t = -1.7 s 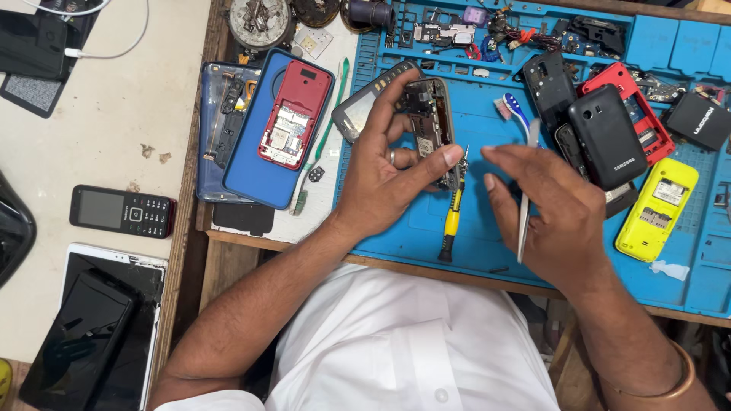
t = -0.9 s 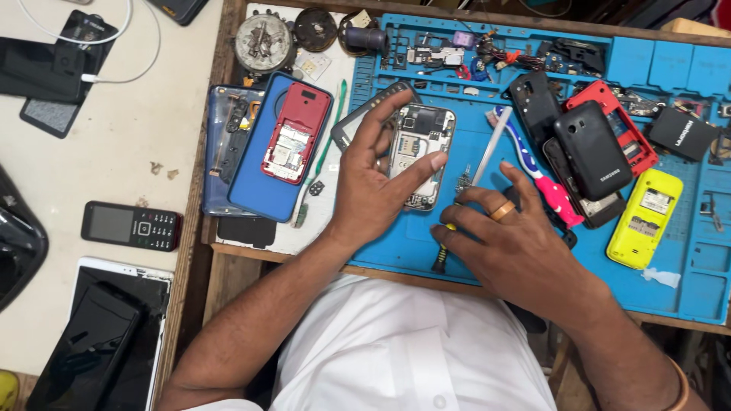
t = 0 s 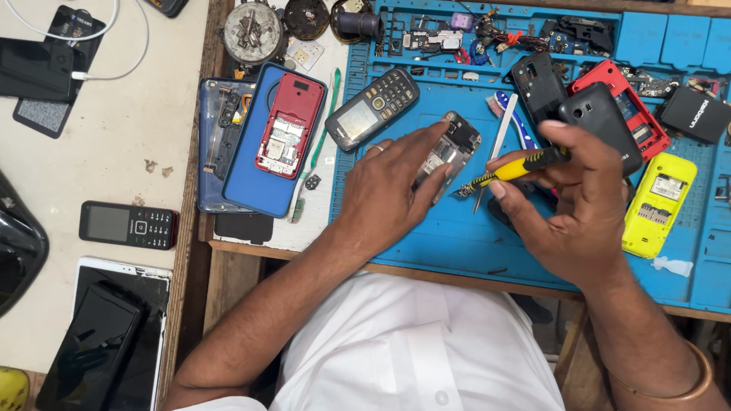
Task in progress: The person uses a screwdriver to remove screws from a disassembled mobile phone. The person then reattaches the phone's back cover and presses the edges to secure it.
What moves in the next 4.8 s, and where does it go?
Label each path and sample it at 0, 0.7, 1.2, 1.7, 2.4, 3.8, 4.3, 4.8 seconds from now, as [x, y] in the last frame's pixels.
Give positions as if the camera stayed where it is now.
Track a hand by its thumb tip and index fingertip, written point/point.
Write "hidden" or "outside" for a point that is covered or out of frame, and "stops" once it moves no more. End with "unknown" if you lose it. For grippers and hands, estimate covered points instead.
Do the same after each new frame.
opened smartphone with exposed internals: [449, 154] [445, 157] [443, 158] [443, 157] [443, 156] [443, 159] [452, 169] [455, 168]
yellow and black screwdriver: [511, 170] [492, 174] [481, 176] [476, 171] [453, 185] [463, 168] [472, 184] [473, 189]
left hand: [448, 172]/[443, 121] [422, 205]/[425, 171] [420, 205]/[421, 171] [421, 205]/[421, 172] [419, 204]/[421, 171] [420, 209]/[422, 174] [432, 222]/[420, 184] [441, 222]/[424, 186]
right hand: [497, 186]/[548, 129] [485, 192]/[524, 139] [475, 191]/[511, 140] [472, 181]/[508, 130] [431, 190]/[461, 160] [450, 182]/[493, 143] [457, 200]/[501, 163] [463, 204]/[494, 167]

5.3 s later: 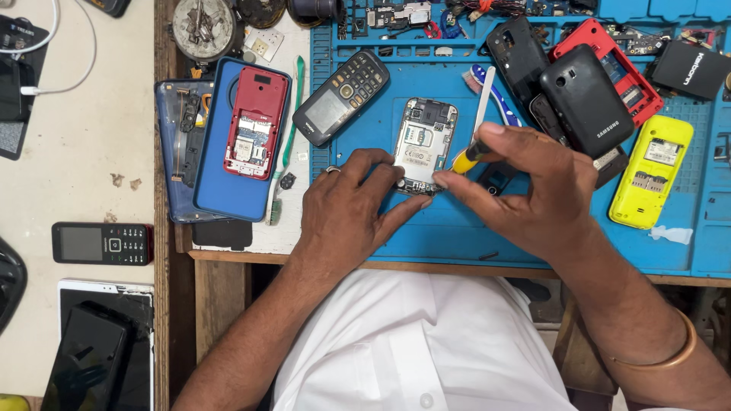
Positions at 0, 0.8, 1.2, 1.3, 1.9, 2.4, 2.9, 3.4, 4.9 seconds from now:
yellow and black screwdriver: [464, 162] [462, 158] [463, 159] [466, 155] [465, 157] [458, 155] [446, 169] [453, 168] [464, 157]
right hand: [439, 180]/[498, 131] [446, 178]/[473, 126] [456, 173]/[475, 126] [462, 173]/[499, 133] [445, 185]/[491, 133] [450, 176]/[489, 122] [443, 189]/[463, 153] [453, 186]/[470, 145] [456, 169]/[489, 133]

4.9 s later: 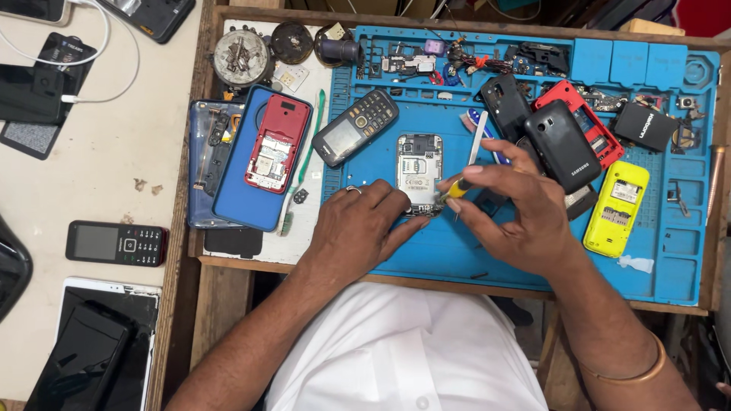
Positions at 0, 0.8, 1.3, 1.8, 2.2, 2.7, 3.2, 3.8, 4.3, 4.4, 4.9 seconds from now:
right hand: [449, 202]/[477, 168] [450, 209]/[477, 173] [449, 216]/[474, 171] [450, 210]/[484, 162] [447, 211]/[483, 158] [450, 215]/[477, 166] [439, 215]/[470, 170] [438, 217]/[459, 173] [435, 215]/[459, 164] stops

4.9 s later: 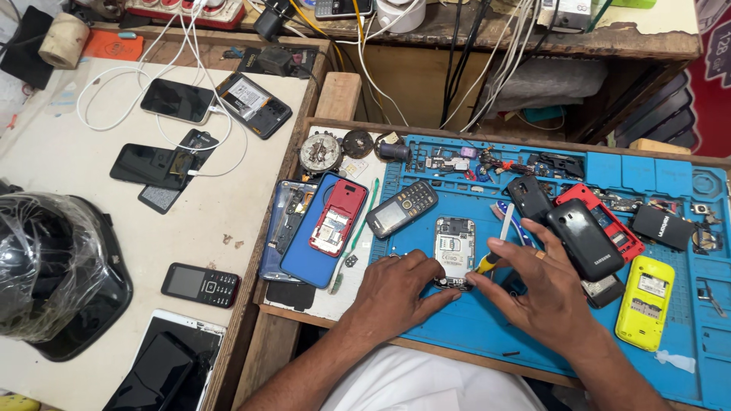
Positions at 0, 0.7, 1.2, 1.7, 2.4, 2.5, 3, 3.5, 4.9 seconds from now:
right hand: [474, 285]/[494, 242] [478, 286]/[484, 254] [477, 283]/[492, 246] [481, 281]/[488, 245] [473, 283]/[489, 244] [472, 281]/[492, 242] [473, 281]/[486, 246] [473, 287]/[481, 251] [466, 279]/[475, 250]

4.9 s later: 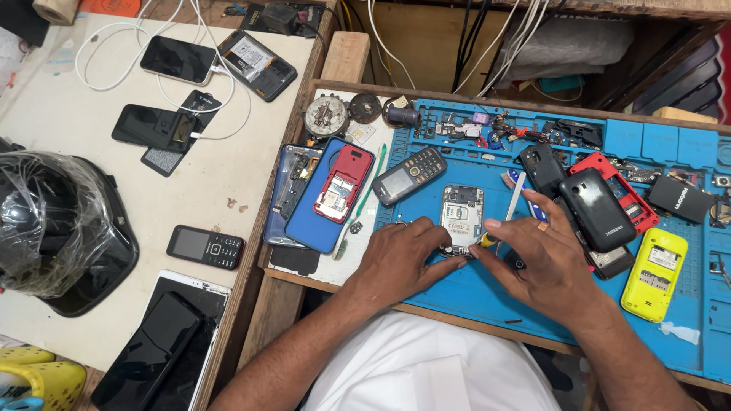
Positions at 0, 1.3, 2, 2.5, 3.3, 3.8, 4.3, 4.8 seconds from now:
yellow and black screwdriver: [488, 240] [488, 241] [494, 232] [494, 233] [507, 214] [515, 210] [517, 211] [505, 220]
left hand: [460, 266]/[443, 248] [460, 270]/[442, 250] [460, 271]/[443, 251] [462, 273]/[445, 252] [462, 269]/[450, 248] [467, 275]/[464, 252] stops
right hand: [478, 253]/[489, 223] [481, 262]/[492, 221] [479, 254]/[508, 209] [479, 253]/[507, 205] [495, 240]/[524, 184] [497, 241]/[545, 176] [498, 240]/[549, 177] [489, 242]/[535, 187]

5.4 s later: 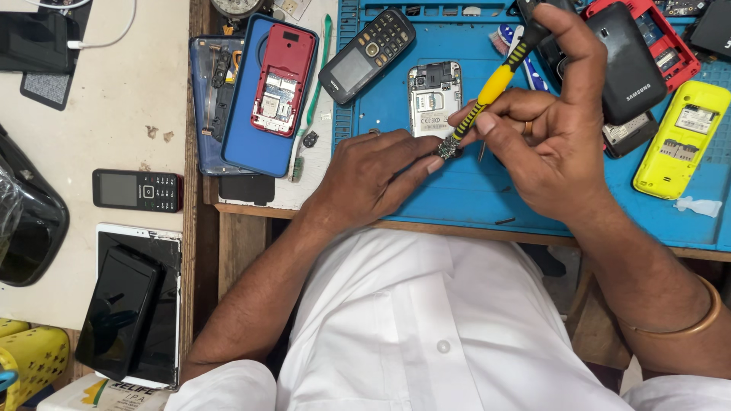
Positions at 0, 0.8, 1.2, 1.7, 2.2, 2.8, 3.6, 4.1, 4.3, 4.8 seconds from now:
yellow and black screwdriver: [496, 85] [505, 82] [519, 63] [526, 12] [532, 27] [527, 19] [520, 16] [520, 17] stops
left hand: [436, 167]/[437, 148] [436, 162]/[451, 152] [444, 150]/[450, 122] [440, 104]/[444, 77] [442, 108]/[445, 79] [444, 118]/[448, 88] [443, 118]/[446, 92] [443, 120]/[453, 102] [439, 116]/[455, 102] [434, 110]/[457, 108]
right hand: [484, 116]/[548, 25] [494, 112]/[567, 33] [502, 89]/outside [504, 38]/outside [510, 58]/outside [504, 42]/outside [505, 46]/outside [506, 39]/outside [504, 39]/outside [511, 36]/outside

